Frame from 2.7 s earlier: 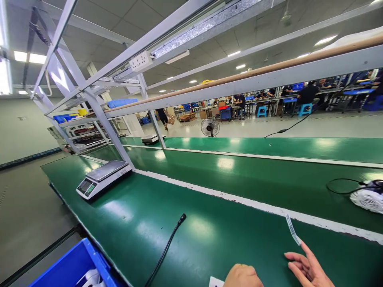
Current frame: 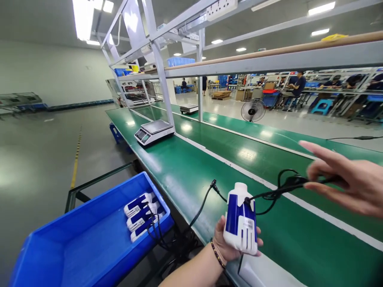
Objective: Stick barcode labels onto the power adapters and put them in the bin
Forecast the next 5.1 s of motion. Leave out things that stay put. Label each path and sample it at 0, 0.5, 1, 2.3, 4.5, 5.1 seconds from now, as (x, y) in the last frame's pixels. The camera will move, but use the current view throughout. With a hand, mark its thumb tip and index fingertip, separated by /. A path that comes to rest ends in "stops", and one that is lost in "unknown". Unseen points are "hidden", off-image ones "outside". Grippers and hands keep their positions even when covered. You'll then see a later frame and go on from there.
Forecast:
white and blue power adapter with black cable: (241, 219) (251, 227) (250, 230) (248, 229) (251, 229) (246, 227)
white barcode label: (297, 142) (275, 201) (258, 248) (254, 244) (255, 239) hidden
left hand: (224, 215)/(256, 222) (240, 248)/(245, 220) (248, 254)/(239, 226) (246, 255)/(238, 224) (242, 250)/(236, 220) (247, 238)/(250, 219)

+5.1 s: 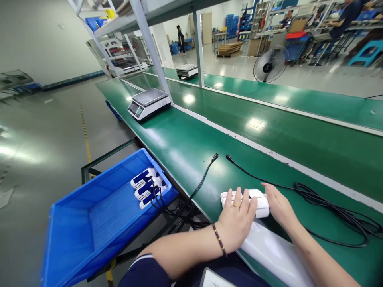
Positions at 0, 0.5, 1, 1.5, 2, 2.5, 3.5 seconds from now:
white and blue power adapter with black cable: (247, 203) (240, 190) (114, 186) (130, 219) (123, 220) (145, 218) hidden
left hand: (248, 212)/(252, 195) (241, 199)/(234, 170) (117, 201)/(108, 181) (129, 224)/(129, 213) (128, 211)/(133, 200) outside/(300, 261) (285, 241)/(281, 245)

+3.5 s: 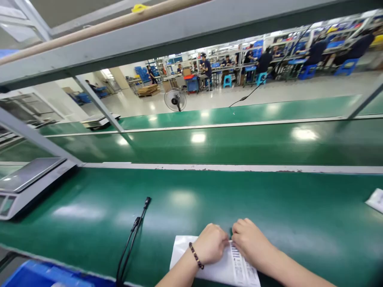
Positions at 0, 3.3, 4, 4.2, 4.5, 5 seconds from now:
white barcode label: (235, 249) (229, 190) stops
left hand: (226, 242)/(226, 248) (226, 228)/(227, 228) (230, 237)/(230, 230) stops
right hand: (233, 239)/(237, 246) (237, 189)/(238, 194) (237, 193)/(238, 196) stops

